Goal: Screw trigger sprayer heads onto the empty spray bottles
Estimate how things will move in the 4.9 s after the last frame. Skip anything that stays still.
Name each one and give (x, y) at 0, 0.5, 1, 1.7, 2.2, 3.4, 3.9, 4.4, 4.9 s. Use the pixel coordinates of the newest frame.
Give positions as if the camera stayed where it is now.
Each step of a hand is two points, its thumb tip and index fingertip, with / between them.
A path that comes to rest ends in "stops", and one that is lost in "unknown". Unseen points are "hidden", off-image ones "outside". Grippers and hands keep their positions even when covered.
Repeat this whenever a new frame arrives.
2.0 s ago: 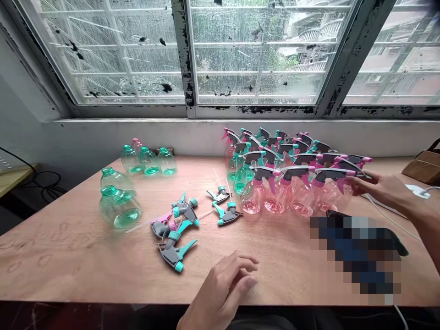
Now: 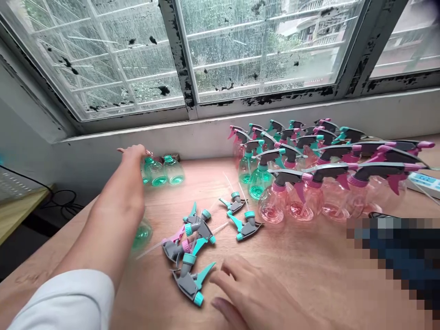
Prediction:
clear pink bottle: hidden (147, 106) (178, 159) (257, 291) (268, 289) (260, 274) (260, 273) (263, 275) (265, 272)
pink and grey trigger sprayer head: (175, 247) (173, 241) (166, 182) hidden outside (340, 281) (346, 293) (345, 292) (353, 293)
left hand: (160, 135)/(157, 130) (123, 86)/(106, 81) unknown
right hand: (217, 305)/(213, 291) (176, 239)/(178, 232) (169, 201)/(173, 197) (378, 243)/(374, 235) (396, 304)/(371, 276) (310, 289)/(302, 263) (304, 297)/(300, 278) (305, 299)/(300, 281) (312, 300)/(308, 287)

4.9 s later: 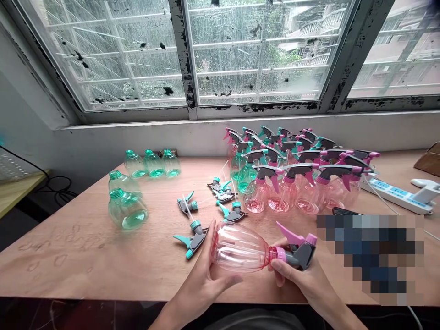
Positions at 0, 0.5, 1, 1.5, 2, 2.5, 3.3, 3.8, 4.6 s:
clear pink bottle: (242, 248) (242, 249) (242, 250) (240, 250) (243, 249) (246, 245) stops
left hand: (237, 273)/(215, 222) (239, 273)/(215, 221) (240, 277)/(216, 221) (238, 274)/(216, 220) (216, 250)/(220, 223) (222, 253)/(222, 224) (224, 255)/(204, 222) (224, 251)/(219, 224) (226, 256)/(221, 231)
right hand: (272, 259)/(272, 255) (272, 257)/(273, 252) (272, 258)/(272, 253) (271, 259)/(271, 252) (272, 257)/(272, 248) (276, 252)/(277, 247) (273, 254)/(272, 246) stops

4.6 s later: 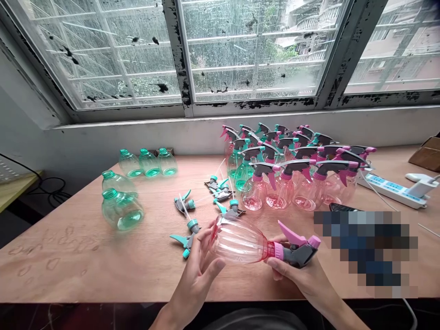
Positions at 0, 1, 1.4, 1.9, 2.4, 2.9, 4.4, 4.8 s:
clear pink bottle: (241, 241) (242, 245) (241, 249) (241, 249) (240, 249) (241, 250) (240, 253) (242, 249)
left hand: (223, 255)/(218, 230) (232, 269)/(212, 220) (232, 274)/(215, 223) (234, 277)/(214, 222) (232, 274)/(212, 223) (231, 274)/(213, 224) (233, 286)/(211, 226) (229, 275)/(213, 224)

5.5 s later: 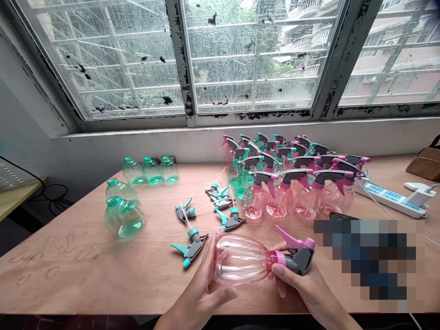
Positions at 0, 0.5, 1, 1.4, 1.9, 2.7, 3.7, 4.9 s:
left hand: (231, 290)/(214, 232) (233, 296)/(215, 233) (235, 300)/(214, 233) (235, 297)/(213, 234) (235, 295)/(213, 232) (234, 293)/(214, 233) (236, 294)/(219, 234) (234, 297)/(214, 232)

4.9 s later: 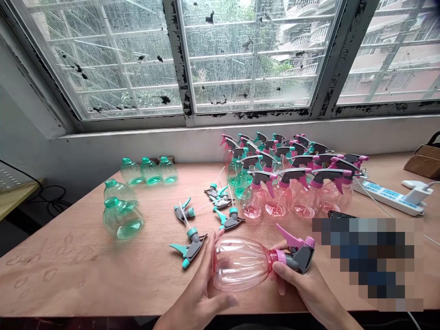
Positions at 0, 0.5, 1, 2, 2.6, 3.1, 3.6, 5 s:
clear pink bottle: (242, 262) (242, 262) (243, 261) (243, 262) (241, 263) (245, 260) (242, 261) (236, 287)
pink and grey trigger sprayer head: (298, 254) (298, 254) (299, 253) (299, 254) (296, 255) (299, 251) (295, 255) (301, 280)
left hand: (233, 297)/(213, 233) (232, 294)/(215, 233) (230, 291)/(214, 234) (231, 294)/(216, 234) (231, 291)/(214, 234) (233, 290)/(217, 234) (233, 291)/(217, 234) (218, 300)/(224, 245)
right hand: (274, 259)/(274, 254) (274, 260)/(273, 252) (275, 259)/(274, 253) (275, 260)/(275, 254) (273, 264)/(274, 260) (275, 258)/(276, 255) (273, 263)/(273, 260) (270, 297)/(269, 284)

